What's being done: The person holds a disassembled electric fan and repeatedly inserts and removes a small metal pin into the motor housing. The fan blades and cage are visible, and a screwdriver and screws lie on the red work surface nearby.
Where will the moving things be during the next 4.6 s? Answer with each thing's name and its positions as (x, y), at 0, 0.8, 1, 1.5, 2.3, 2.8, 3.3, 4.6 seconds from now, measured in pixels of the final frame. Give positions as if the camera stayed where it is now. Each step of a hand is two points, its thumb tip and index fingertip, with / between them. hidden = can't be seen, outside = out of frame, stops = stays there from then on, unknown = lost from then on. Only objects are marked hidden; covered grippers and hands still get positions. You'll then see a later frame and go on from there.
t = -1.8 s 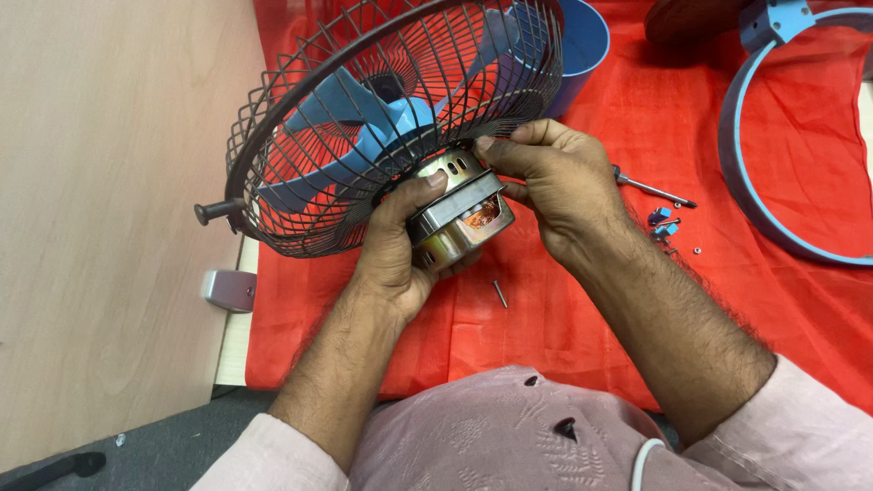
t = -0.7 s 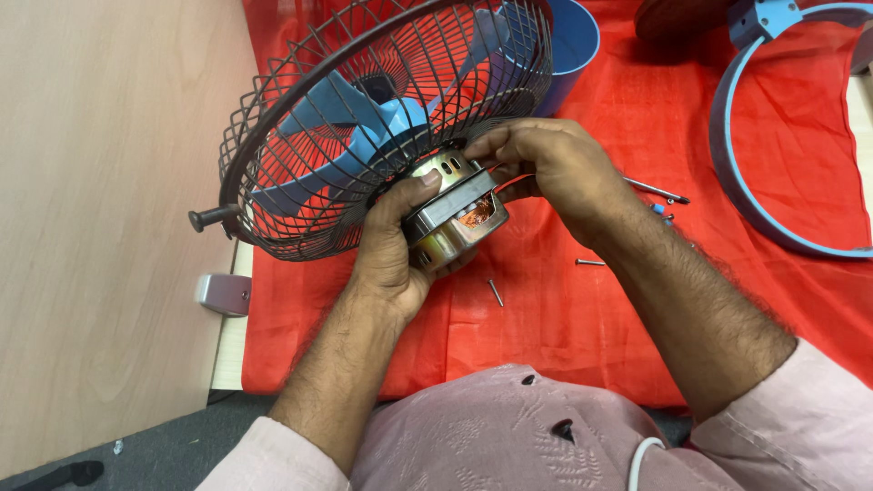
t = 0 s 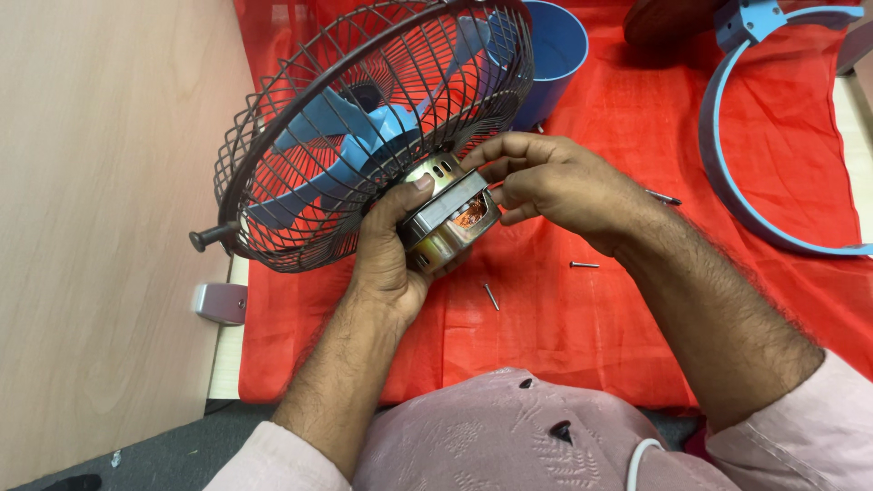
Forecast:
fan head with wire cage, blue blades and motor: (382, 143) (363, 147) (353, 152) (361, 150) (335, 162) (331, 159) (310, 161) (324, 166)
small metal nut: (677, 255) (677, 255) (677, 255) (677, 255) (677, 255) (677, 255) (677, 255) (488, 175)
left hand: (422, 185)/(438, 172) (381, 172)/(438, 169) (367, 176)/(426, 160) (356, 172)/(414, 194) (440, 237)/(420, 141) (442, 218)/(418, 164) (422, 196)/(401, 173) (435, 207)/(414, 199)
right hand: (502, 192)/(466, 167) (429, 209)/(440, 159) (422, 260)/(429, 150) (430, 249)/(429, 154) (435, 235)/(413, 135) (445, 216)/(427, 129) (667, 247)/(678, 231) (496, 185)/(502, 173)

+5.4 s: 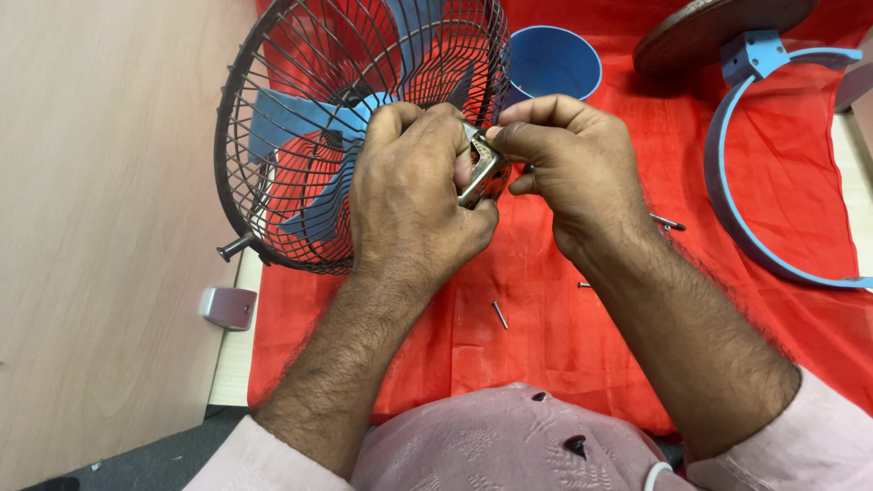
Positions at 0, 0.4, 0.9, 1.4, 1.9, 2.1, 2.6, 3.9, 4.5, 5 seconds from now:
right hand: (498, 130)/(503, 121) (502, 136)/(504, 126) (499, 147)/(491, 146) (497, 137)/(496, 151) (510, 141)/(494, 149) (510, 142)/(497, 149) (507, 127)/(499, 147) (503, 153)/(497, 152) (501, 155)/(503, 161) (499, 153)/(498, 162)

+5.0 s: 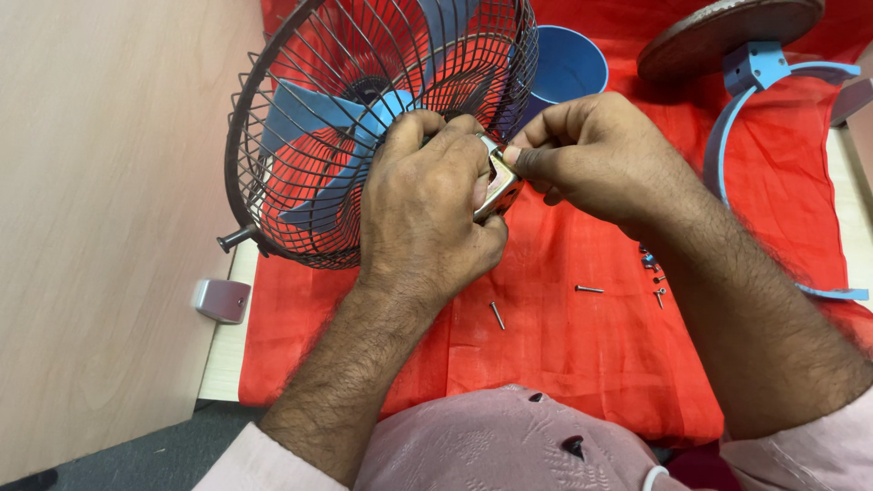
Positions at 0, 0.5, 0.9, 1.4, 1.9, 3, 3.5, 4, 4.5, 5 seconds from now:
fan head with wire cage, blue blades and motor: (382, 124) (381, 122) (382, 122) (386, 108) (400, 113) (406, 115) (395, 123) stops
small metal nut: (501, 151) (502, 152) (500, 153) (508, 159) (513, 151) hidden hidden (557, 168) (528, 153) (505, 156)
left hand: (486, 203)/(483, 169) (487, 203)/(482, 167) (482, 207)/(484, 173) (476, 198)/(486, 155) (487, 196)/(483, 168) (492, 203)/(475, 187) (489, 202)/(472, 189) (488, 198)/(465, 193) (493, 206)/(468, 203) (486, 208)/(460, 203)
right hand: (514, 156)/(512, 165) (511, 154)/(517, 168) (514, 159)/(518, 177) (520, 166)/(511, 176) (530, 151)/(498, 162) (505, 148)/(477, 160) (521, 185)/(489, 187) (577, 166)/(558, 150) (542, 154)/(537, 127) (519, 154)/(522, 125)

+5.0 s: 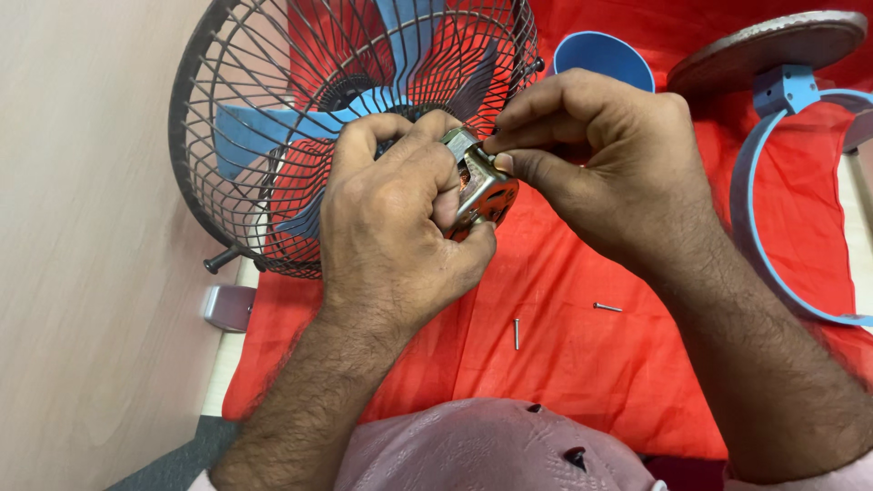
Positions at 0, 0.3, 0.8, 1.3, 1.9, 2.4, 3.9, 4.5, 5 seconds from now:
right hand: (509, 158)/(514, 123) (497, 158)/(508, 123) (504, 156)/(513, 125) (503, 162)/(510, 128) (507, 147)/(506, 129) (501, 146)/(494, 145) (509, 151)/(499, 156) (500, 165)/(501, 158) (498, 165)/(507, 161)

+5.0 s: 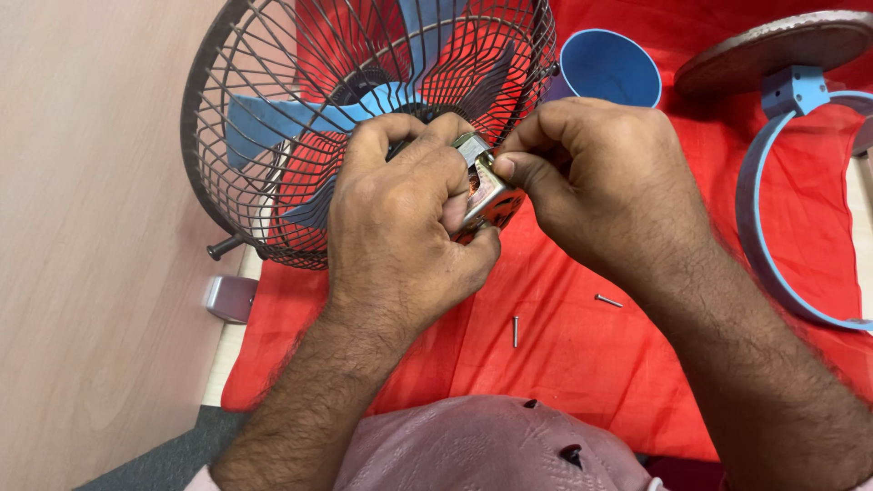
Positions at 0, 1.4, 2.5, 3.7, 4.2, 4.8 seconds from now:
fan head with wire cage, blue blades and motor: (367, 117) (373, 119) (372, 118) (375, 116) (381, 117) (385, 111)
right hand: (508, 164)/(517, 161) (510, 161)/(513, 179) (516, 168)/(505, 169) (519, 167)/(508, 167) (513, 174)/(510, 177) (519, 178)/(514, 187)

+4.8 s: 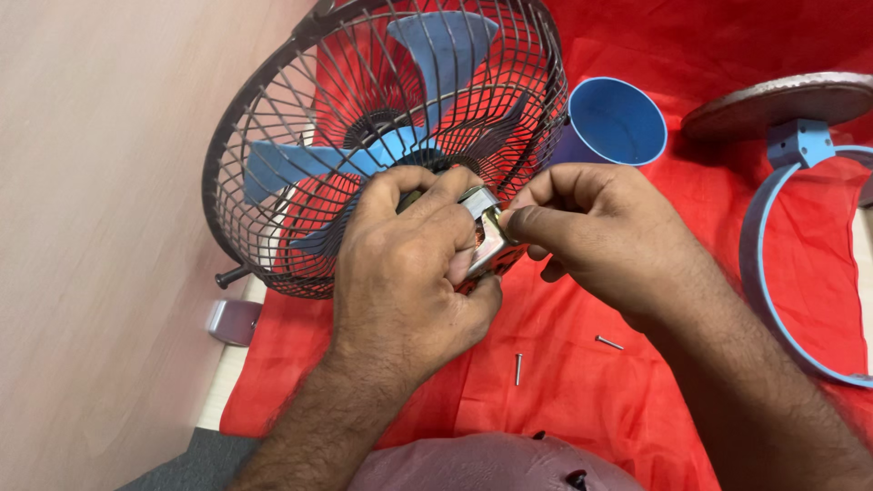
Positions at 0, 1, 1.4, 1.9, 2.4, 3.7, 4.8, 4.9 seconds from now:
left hand: (475, 272)/(456, 259) (481, 268)/(468, 239) (482, 266)/(469, 236) (482, 268)/(463, 246) (479, 269)/(473, 234) (481, 273)/(467, 248) (477, 274)/(472, 231) (476, 272)/(472, 226)
right hand: (517, 220)/(512, 227) (525, 214)/(507, 210) (525, 216)/(485, 212) (531, 208)/(496, 209) (523, 216)/(495, 213) (513, 216)/(491, 214) stops

